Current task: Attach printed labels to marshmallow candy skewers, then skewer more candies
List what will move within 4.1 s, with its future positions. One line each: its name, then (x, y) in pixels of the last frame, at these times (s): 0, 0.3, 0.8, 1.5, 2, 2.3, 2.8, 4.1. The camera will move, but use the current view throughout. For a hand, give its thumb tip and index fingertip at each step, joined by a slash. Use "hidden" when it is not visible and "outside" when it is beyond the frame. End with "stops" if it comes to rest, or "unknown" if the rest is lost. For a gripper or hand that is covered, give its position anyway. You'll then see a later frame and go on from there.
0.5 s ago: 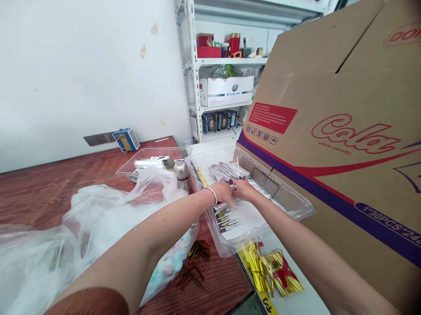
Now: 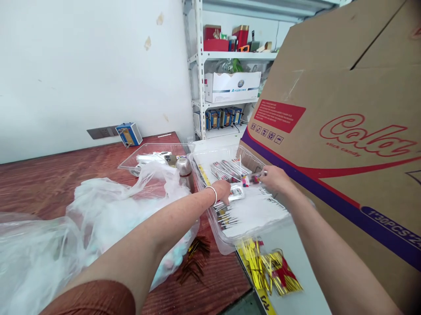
stack of printed candy wrappers: (251, 179) (254, 170) (111, 290) (129, 255) (111, 260) (104, 264) (110, 265) (110, 265)
clear printed candy wrapper: hidden hidden hidden hidden hidden (106, 268) outside outside
left hand: (227, 206)/(226, 195) (249, 189)/(248, 191) (101, 285)/(91, 301) (117, 277)/(118, 268) (99, 266)/(123, 257) (106, 260)/(116, 255) (84, 308)/(99, 292) (89, 312)/outside
right hand: (255, 176)/(257, 176) (259, 176)/(264, 179) (113, 285)/(133, 250) (136, 244)/(138, 243) (120, 240)/(120, 246) (116, 263)/(128, 251) outside outside

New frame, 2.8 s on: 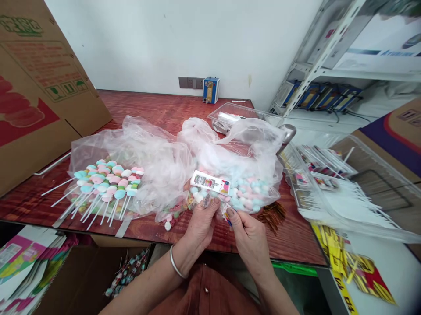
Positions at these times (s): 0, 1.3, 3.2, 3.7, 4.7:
clear printed candy wrapper: (220, 208) (207, 216) (228, 212) (227, 208) (241, 214)
pastel marshmallow skewer: hidden (120, 188) hidden (237, 229) (241, 222)
left hand: (221, 197)/(217, 194) (203, 203)/(203, 210) (230, 191)/(227, 196) (235, 195)/(230, 197) (248, 204)/(248, 213)
right hand: (229, 210)/(235, 231) (107, 207)/(111, 221) unknown

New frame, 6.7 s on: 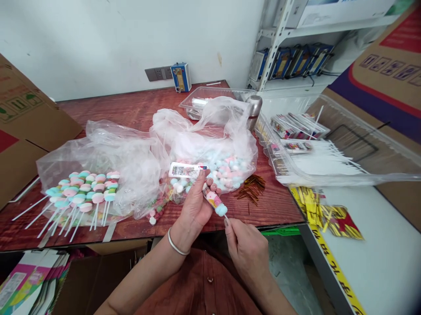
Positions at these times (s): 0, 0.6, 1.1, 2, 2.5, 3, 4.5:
clear printed candy wrapper: (210, 196) (216, 200) (217, 187) (219, 188) (209, 185) (223, 203) (232, 197)
pastel marshmallow skewer: (212, 198) (215, 197) (216, 185) (219, 188) (209, 185) (223, 203) (232, 197)
gold twist tie: hidden hidden hidden hidden hidden (253, 198) (223, 208)
left hand: (203, 170)/(208, 171) (214, 177)/(216, 182) (228, 191)/(238, 200) (231, 205)/(237, 204) (218, 203)/(219, 205) (203, 204)/(215, 203) (223, 206)/(228, 193)
right hand: (227, 224)/(226, 231) (227, 218)/(226, 228) (228, 211)/(221, 203) (230, 212)/(230, 217) (240, 214)/(238, 219) (253, 207)/(250, 213) (226, 208)/(224, 214)

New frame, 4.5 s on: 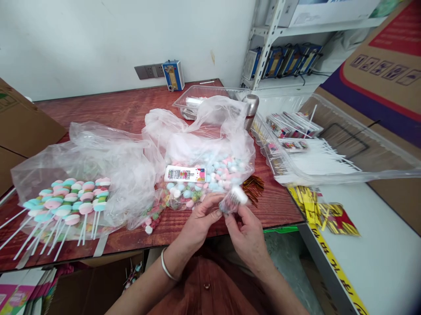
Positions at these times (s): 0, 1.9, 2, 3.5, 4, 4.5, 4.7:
pastel marshmallow skewer: hidden hidden hidden hidden hidden (82, 199) (145, 178)
left hand: (224, 211)/(228, 197) (153, 269)/(160, 260) (161, 260)/(170, 249) (199, 175)/(203, 179) (198, 181)/(202, 187) (196, 174)/(201, 173) unknown
right hand: (227, 213)/(225, 219) (201, 168)/(199, 171) (200, 168)/(198, 170) (215, 195)/(213, 190) (88, 225)/(94, 232) (98, 219)/(98, 230) (169, 212)/(174, 220)

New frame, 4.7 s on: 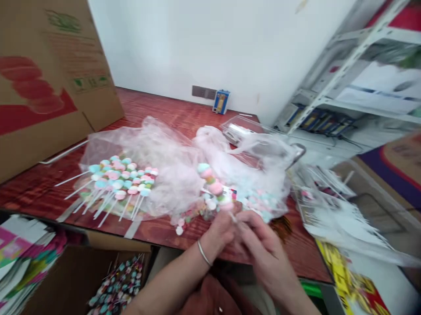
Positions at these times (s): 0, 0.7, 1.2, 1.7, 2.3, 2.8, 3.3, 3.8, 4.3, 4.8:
clear printed candy wrapper: (253, 217) (251, 209) (253, 210) (257, 219) (254, 220) (260, 224) (259, 224) (263, 225) (257, 227) (260, 228)
pastel marshmallow skewer: (214, 186) (281, 241) (281, 244) (272, 247) (265, 244) (261, 241) (259, 233) (263, 232) (259, 233) (256, 228)
right hand: (236, 224)/(233, 232) (328, 297)/(320, 299) (322, 302)/(321, 308) (310, 293)/(298, 304) (295, 287)/(291, 298) (285, 281)/(279, 293) (278, 271)/(273, 281) (281, 262)/(279, 278) (279, 262)/(271, 278) (272, 261)/(264, 260)

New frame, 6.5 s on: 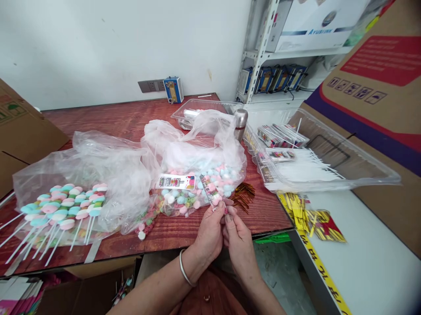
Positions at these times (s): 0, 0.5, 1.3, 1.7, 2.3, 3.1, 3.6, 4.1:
clear printed candy wrapper: (208, 192) (222, 192) (200, 199) (206, 211) (204, 205) (229, 197) (228, 193) (225, 187)
pastel marshmallow skewer: (208, 192) (222, 192) (200, 199) (206, 211) (204, 205) (229, 197) (228, 193) (225, 187)
gold twist tie: hidden hidden hidden hidden (246, 209) (214, 210) (219, 209) (218, 205)
left hand: (224, 201)/(229, 205) (229, 209)/(239, 212) (202, 210)/(205, 210) (200, 220)/(200, 223) (192, 211)/(197, 215) (213, 209)/(215, 210) (218, 209)/(220, 208) (218, 207)/(226, 202)
right hand: (228, 215)/(220, 212) (226, 217)/(224, 228) (241, 214)/(239, 216) (243, 209)/(241, 214) (250, 210)/(248, 213) (216, 213)/(215, 221) (220, 207)/(220, 213) (220, 207)/(218, 212)

